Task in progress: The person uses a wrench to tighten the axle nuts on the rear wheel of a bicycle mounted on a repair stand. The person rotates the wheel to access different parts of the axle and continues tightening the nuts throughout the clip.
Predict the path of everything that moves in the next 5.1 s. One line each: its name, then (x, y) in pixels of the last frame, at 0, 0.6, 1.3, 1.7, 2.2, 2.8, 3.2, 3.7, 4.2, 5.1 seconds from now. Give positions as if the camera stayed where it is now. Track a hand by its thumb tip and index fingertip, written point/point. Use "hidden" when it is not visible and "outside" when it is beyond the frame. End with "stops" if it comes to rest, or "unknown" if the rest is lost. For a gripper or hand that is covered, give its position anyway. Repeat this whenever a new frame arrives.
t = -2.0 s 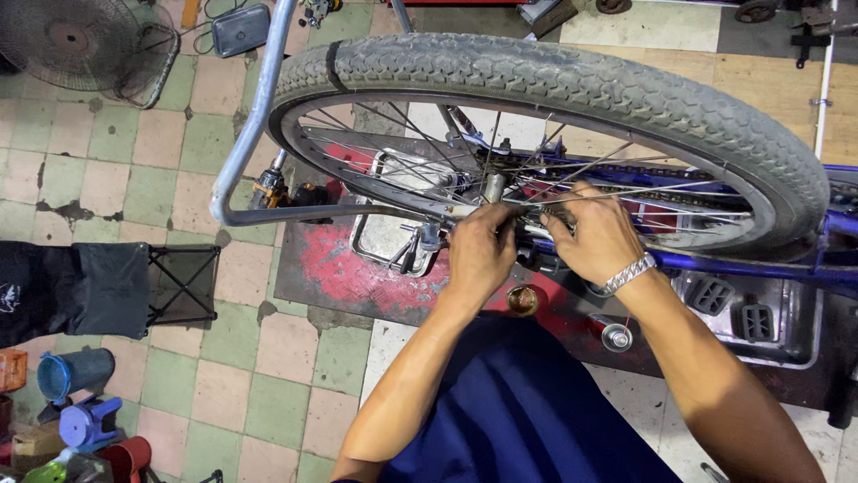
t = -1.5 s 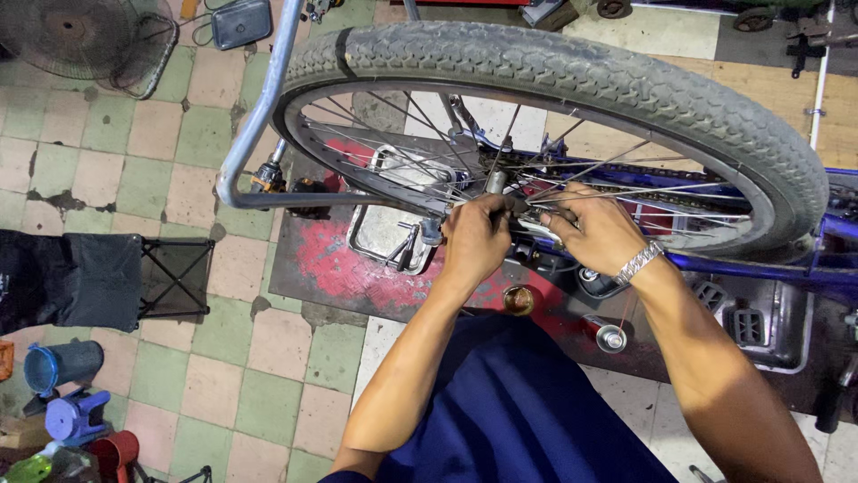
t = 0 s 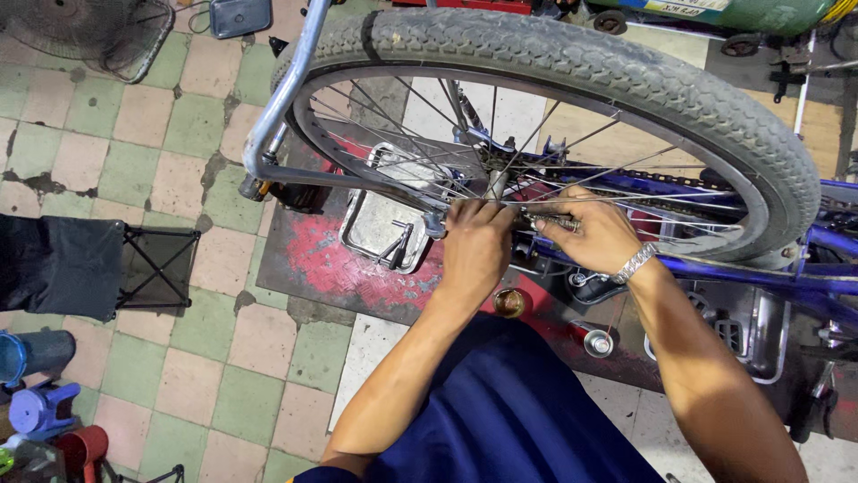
left hand: (505, 225)/(515, 209) (518, 224)/(526, 211) (527, 218)/(519, 217) (522, 219)/(519, 215) (521, 240)/(513, 228) (524, 230)/(521, 226) (520, 236)/(513, 213) (516, 246)/(527, 210) (510, 227)/(509, 199) (518, 226)/(530, 213)
right hand: (540, 229)/(539, 209) (543, 233)/(546, 212) (541, 242)/(547, 227) (537, 239)/(548, 219) (540, 232)/(539, 219) (539, 233)/(541, 218) (542, 237)/(538, 220) (531, 240)/(546, 219) (529, 222)/(544, 215) (529, 221)/(556, 213)

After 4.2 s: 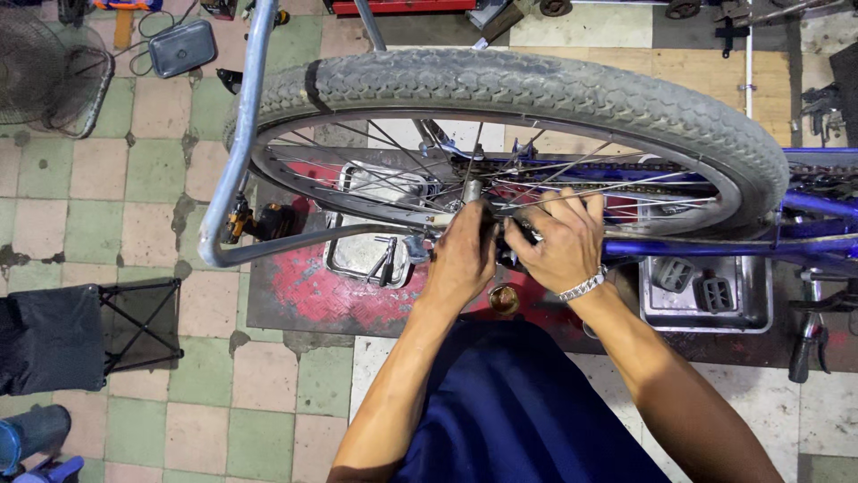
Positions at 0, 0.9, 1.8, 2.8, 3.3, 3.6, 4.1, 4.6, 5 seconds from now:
left hand: (491, 231)/(487, 204) (498, 229)/(509, 214) (493, 236)/(505, 226) stops
right hand: (508, 224)/(522, 216) (509, 224)/(534, 213) (518, 269)/(520, 269) (506, 245)/(521, 241) (503, 243)/(520, 241) (508, 243)/(523, 243) (515, 240)/(546, 240) (502, 268)/(545, 246) (502, 246)/(549, 233)

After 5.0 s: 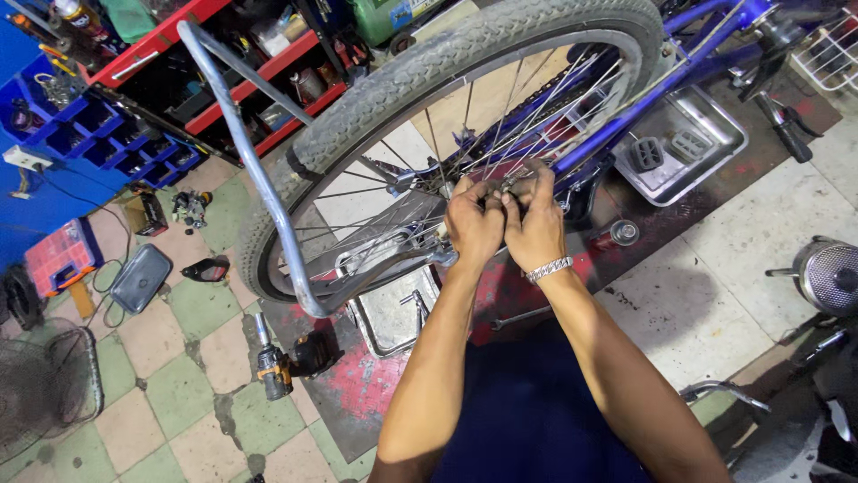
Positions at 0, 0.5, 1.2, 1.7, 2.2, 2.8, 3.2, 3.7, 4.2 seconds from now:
ratchet wrench with socket: hidden hidden hidden hidden hidden hidden hidden (533, 329) (556, 235)
right hand: (508, 197)/(533, 158) (507, 191)/(533, 150) (510, 199)/(533, 155) (510, 198)/(529, 154) (520, 201)/(544, 162) (435, 343)/(440, 342) (420, 349)/(432, 351) (521, 351)/(524, 342) (551, 250)/(553, 247)

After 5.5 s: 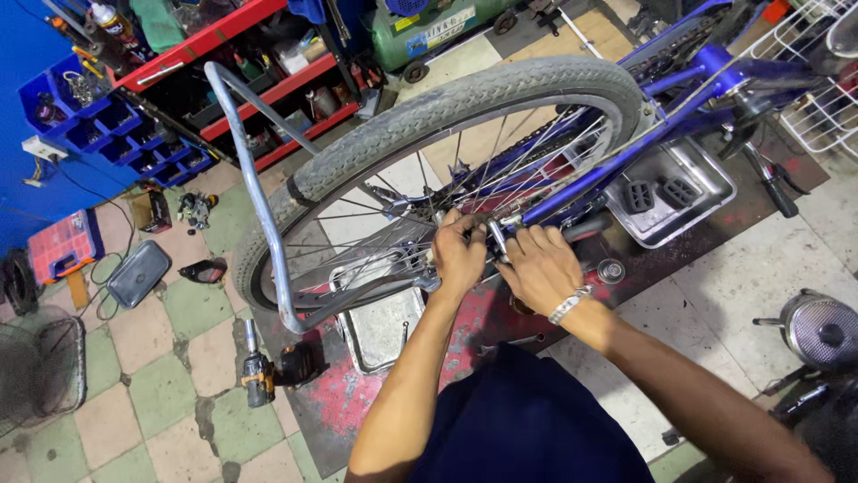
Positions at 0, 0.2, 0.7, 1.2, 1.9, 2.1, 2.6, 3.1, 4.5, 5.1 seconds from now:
ratchet wrench with socket: (504, 250) (507, 252) (505, 237) (502, 236) (501, 236) (514, 251) (501, 244) (510, 250) (645, 337) outside
left hand: (482, 226)/(484, 216) (481, 226)/(483, 217) (482, 225)/(484, 215) (480, 225)/(483, 216) (481, 226)/(484, 216) (481, 226)/(483, 217) (482, 226)/(485, 216) (480, 226)/(484, 217) (584, 251)/(572, 233) (857, 318)/(842, 309)
right hand: (501, 266)/(514, 251) (499, 265)/(510, 244) (506, 258)/(515, 240) (501, 265)/(514, 247) (502, 261)/(514, 256) (502, 262)/(514, 250) (499, 269)/(514, 248) (496, 262)/(510, 243) (632, 326)/(621, 345) outside/(856, 367)

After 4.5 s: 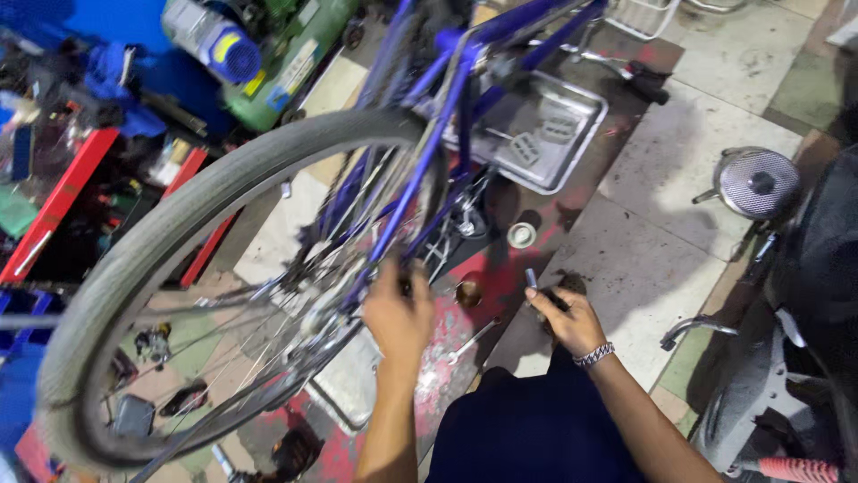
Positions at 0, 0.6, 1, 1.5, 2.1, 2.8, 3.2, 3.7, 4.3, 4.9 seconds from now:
ratchet wrench with socket: (550, 297) (789, 238) outside outside outside (421, 33) (347, 101) (351, 94) (416, 61) outside
left hand: (421, 267)/(406, 253) (722, 191)/(711, 185) (751, 125)/(735, 124) outside outside (468, 64)/(470, 70) (395, 116)/(397, 120) (397, 117)/(397, 121) (451, 65)/(453, 70) (521, 7)/(521, 14)
right hand: (530, 294)/(536, 312) (777, 213)/(759, 226) (853, 74)/(836, 89) outside outside (441, 53)/(426, 57) (364, 107)/(362, 110) (376, 101)/(366, 107) (427, 57)/(418, 65) outside

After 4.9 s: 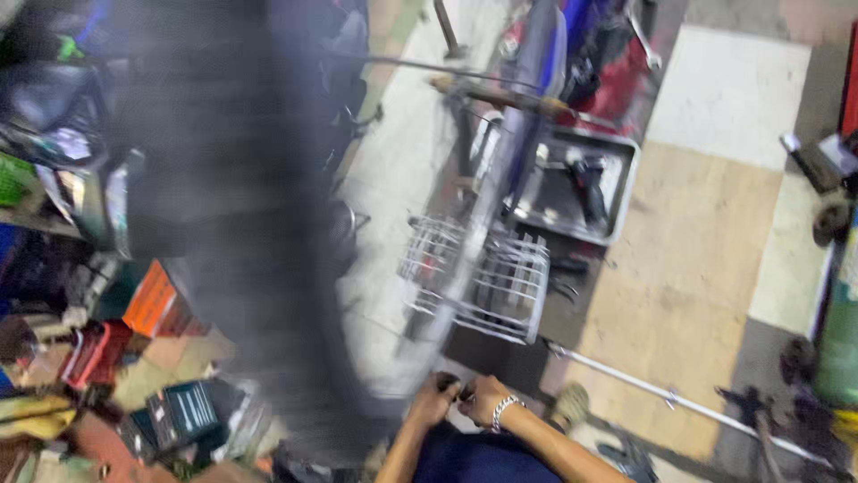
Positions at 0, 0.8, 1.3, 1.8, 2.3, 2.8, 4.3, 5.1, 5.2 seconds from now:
ratchet wrench with socket: (465, 394) (391, 287) (367, 158) (380, 4) outside outside outside outside outside
left hand: (457, 381)/(456, 375) (357, 286)/(364, 286) (347, 117)/(354, 122) outside outside outside outside outside outside
right hand: (460, 406)/(466, 395) (368, 287)/(378, 288) (351, 151)/(356, 158) outside/(379, 1) outside outside outside outside outside

